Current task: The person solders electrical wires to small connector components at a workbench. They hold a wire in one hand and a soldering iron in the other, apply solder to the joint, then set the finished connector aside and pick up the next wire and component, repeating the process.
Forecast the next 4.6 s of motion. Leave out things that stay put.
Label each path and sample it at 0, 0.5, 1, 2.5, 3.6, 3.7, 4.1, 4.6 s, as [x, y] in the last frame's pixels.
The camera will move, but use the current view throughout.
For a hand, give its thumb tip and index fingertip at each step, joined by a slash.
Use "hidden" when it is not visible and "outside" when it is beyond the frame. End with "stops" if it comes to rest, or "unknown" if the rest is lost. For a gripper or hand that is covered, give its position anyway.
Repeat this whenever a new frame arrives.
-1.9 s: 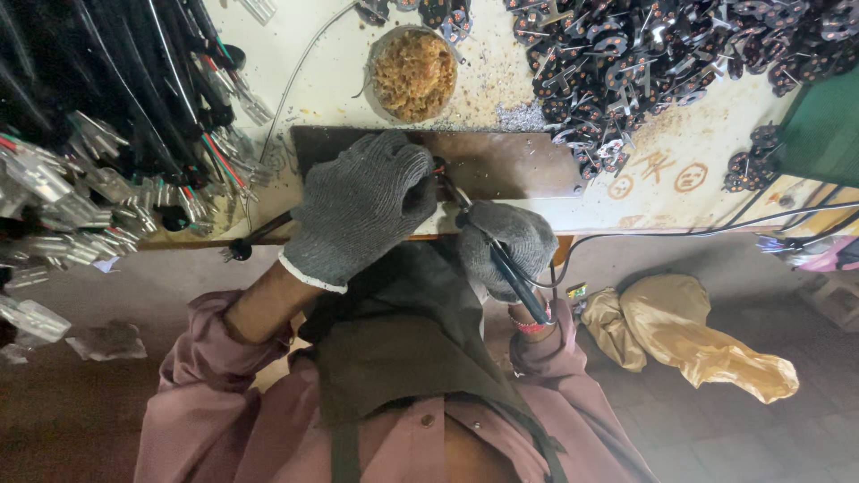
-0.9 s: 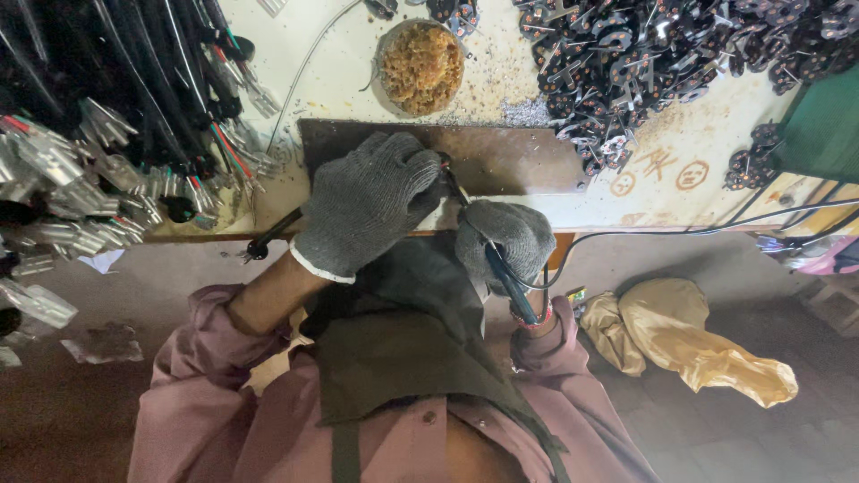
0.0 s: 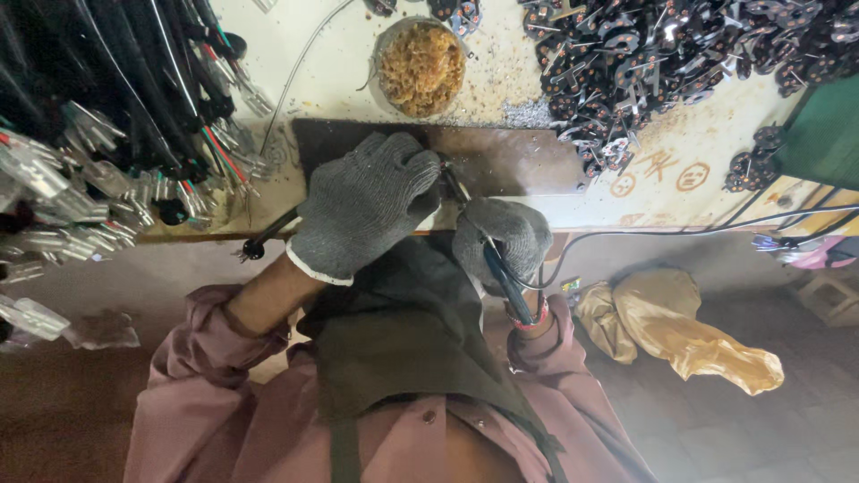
soldering iron with blue handle: [489, 247] [492, 249] [600, 305] [587, 285] [572, 219] [572, 220] [557, 211] [554, 219]
black cable with red and green wires: [290, 217] [289, 218] [255, 219] [274, 221] [516, 136] hidden hidden hidden
small round black connector: [442, 161] [441, 165] [405, 163] [426, 163] [583, 88] hidden hidden hidden
left hand: [429, 199]/[428, 171] [430, 196]/[426, 170] [401, 178]/[392, 171] [414, 171]/[407, 169] [452, 178]/[478, 123] unknown
right hand: [462, 225]/[472, 217] [462, 230]/[475, 222] [534, 253]/[549, 234] [538, 219]/[543, 215] [561, 180]/[556, 178] [561, 173]/[556, 175] [542, 175]/[536, 173] [533, 173]/[530, 163]

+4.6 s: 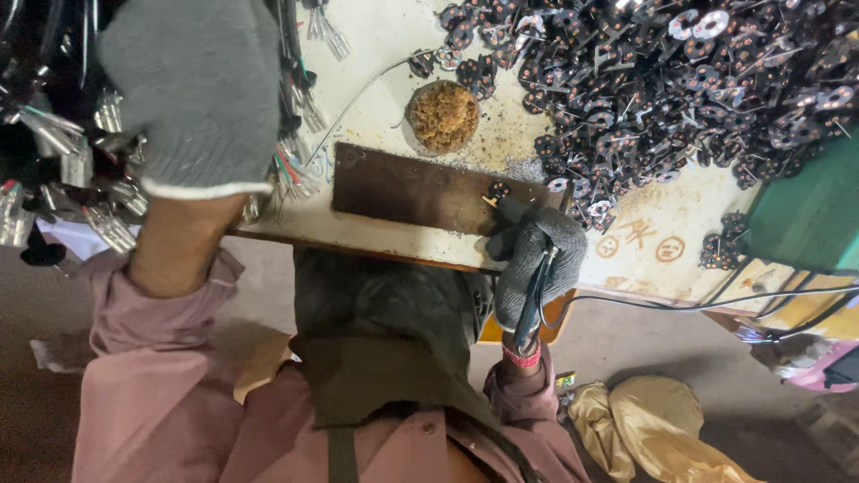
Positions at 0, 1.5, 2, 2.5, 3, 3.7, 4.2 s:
soldering iron with blue handle: [545, 268] [518, 278] [521, 292] [516, 282] [535, 288] [486, 250] [489, 291]
black cable with red and green wires: hidden [408, 259] [401, 270] [396, 261] [378, 214] [394, 230] [394, 240]
small round black connector: [497, 193] [497, 193] [497, 193] [497, 193] [497, 193] [449, 195] [448, 201]
left hand: [257, 12]/outside [437, 259]/[439, 239] [443, 264]/[441, 246] [435, 262]/[440, 245] [419, 199]/[410, 186] [429, 219]/[428, 201] [428, 223]/[430, 207]
right hand: [529, 225]/[527, 218] [469, 253]/[510, 238] [462, 260]/[487, 247] [469, 263]/[508, 238] [494, 233]/[542, 224] [447, 229]/[474, 211] [471, 279]/[473, 265]

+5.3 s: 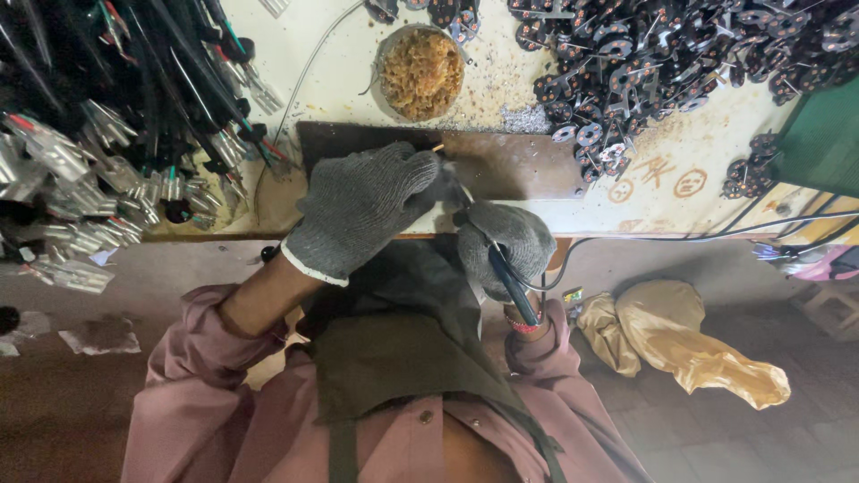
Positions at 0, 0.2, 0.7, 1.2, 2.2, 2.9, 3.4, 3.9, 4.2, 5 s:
soldering iron with blue handle: [494, 250] [495, 248] [487, 249] [485, 246] [558, 255] [538, 209] [517, 229] [515, 230] [510, 223] [546, 222]
black cable with red and green wires: [356, 215] [355, 214] [354, 215] [352, 213] [315, 219] [319, 232] [397, 200] [390, 200] [401, 211] [314, 129]
small round black connector: [438, 156] [437, 156] [438, 158] [439, 157] [452, 174] [455, 173] [448, 156] [425, 137] [438, 149] [305, 10]
left hand: [430, 193]/[428, 169] [430, 196]/[431, 170] [429, 200]/[427, 174] [428, 205]/[428, 168] [444, 199]/[441, 184] [452, 194]/[437, 168] [427, 203]/[420, 170] [429, 192]/[421, 182] [431, 203]/[428, 191] [365, 102]/[348, 100]
right hand: [465, 243]/[475, 221] [465, 240]/[479, 216] [465, 235]/[472, 216] [461, 223]/[465, 211] [525, 211]/[514, 224] [481, 182]/[518, 164] [487, 214]/[498, 192] [462, 217]/[507, 190] [462, 201]/[502, 171] [492, 200]/[547, 184]

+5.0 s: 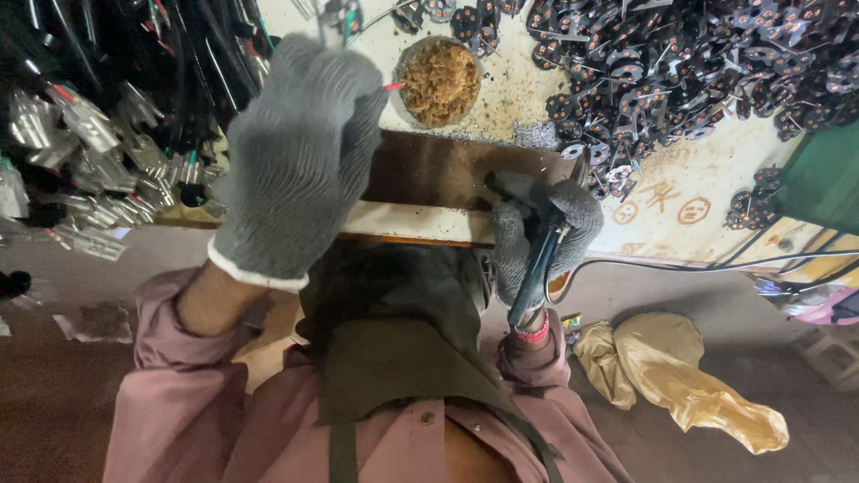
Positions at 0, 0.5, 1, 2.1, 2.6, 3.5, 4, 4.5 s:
soldering iron with blue handle: [552, 239] [520, 247] [503, 235] [505, 270] [487, 269] [496, 265] [501, 262] [532, 246]
black cable with red and green wires: [336, 127] [378, 216] [387, 214] [377, 220] [326, 238] [326, 236] [329, 233] [338, 227]
small round black connector: [338, 16] [414, 152] [458, 177] stops
left hand: [386, 106]/[371, 102] [420, 206]/[415, 196] [433, 206]/[445, 181] [445, 196]/[438, 184] [450, 207]/[441, 191] [445, 217]/[441, 190] [451, 210]/[444, 194] [448, 210]/[443, 194]
right hand: [499, 214]/[555, 202] [478, 212]/[498, 193] [468, 194]/[480, 173] [476, 245]/[490, 226] [469, 262]/[479, 239] [478, 253]/[487, 227] [475, 258]/[488, 228] [512, 245]/[515, 211]

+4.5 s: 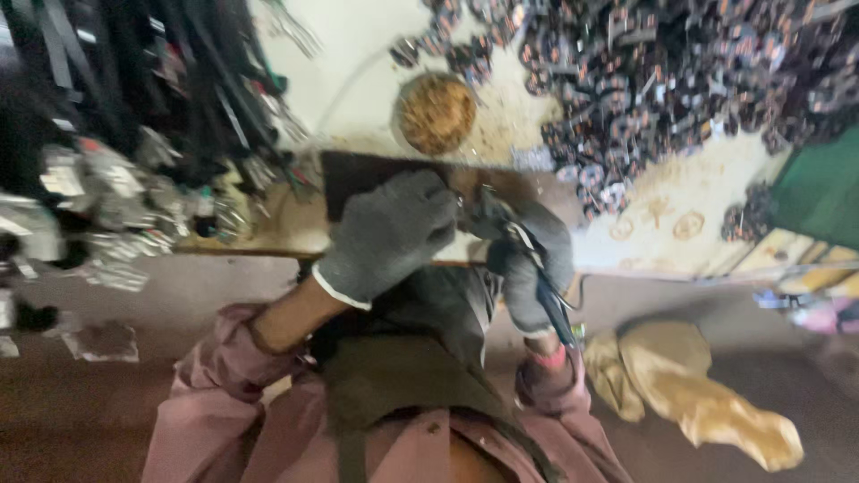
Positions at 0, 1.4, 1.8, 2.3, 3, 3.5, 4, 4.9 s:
soldering iron with blue handle: [532, 262] [574, 251] [548, 234] [549, 233] [567, 247] [472, 269] [525, 257] [551, 265]
black cable with red and green wires: [342, 248] [386, 215] [381, 211] [383, 207] [381, 223] [378, 224] [369, 228] [450, 210]
small round black connector: [458, 201] [463, 193] [458, 191] [455, 188] [449, 193] [448, 194] [439, 195] hidden
small round black connector: hidden hidden [495, 164] [492, 169] [489, 186] [489, 186] [494, 180] [495, 178]
left hand: [449, 228]/[443, 213] [451, 200]/[440, 188] [451, 204]/[433, 194] [447, 197]/[444, 176] [439, 203]/[431, 202] [436, 210]/[428, 204] [426, 214]/[419, 210] [428, 232]/[446, 171]
right hand: [511, 262]/[513, 227] [524, 186]/[566, 166] [514, 182]/[543, 155] [514, 193]/[528, 157] [527, 197]/[547, 187] [477, 250]/[480, 225] [501, 235]/[516, 218] [539, 228]/[554, 217]

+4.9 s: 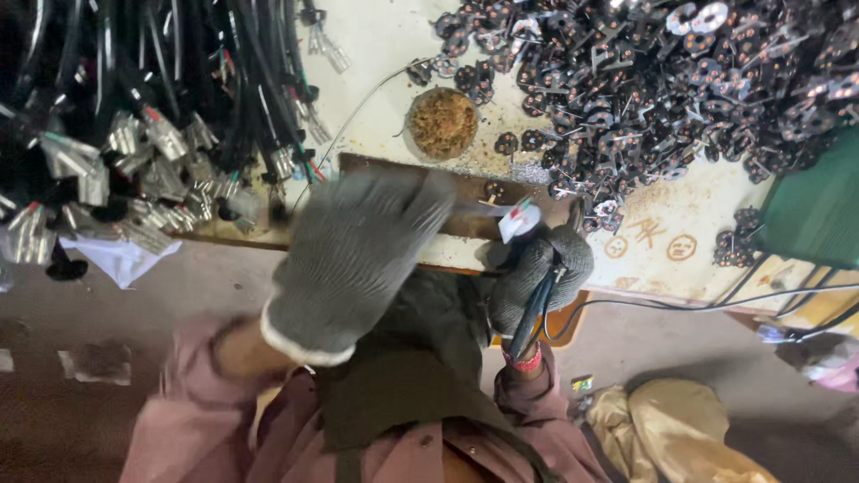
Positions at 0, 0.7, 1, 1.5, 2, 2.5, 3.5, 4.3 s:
soldering iron with blue handle: [548, 282] [529, 269] [519, 308] [547, 287] [521, 277] [515, 288] [497, 293] [519, 264]
black cable with red and green wires: hidden hidden [292, 131] [414, 256] [416, 258] [410, 247] [400, 256] [396, 167]
left hand: [429, 228]/[448, 171] [261, 91]/[234, 43] [293, 129]/[333, 106] [435, 265]/[435, 254] [437, 261]/[440, 248] [439, 244]/[436, 228] [432, 255]/[433, 243] [428, 148]/[412, 135]
right hand: [536, 246]/[550, 235] [513, 227]/[501, 229] [509, 294]/[536, 243] [512, 256]/[519, 244] [468, 263]/[478, 253] [466, 263]/[481, 251] [449, 269]/[476, 247] [484, 227]/[514, 219]

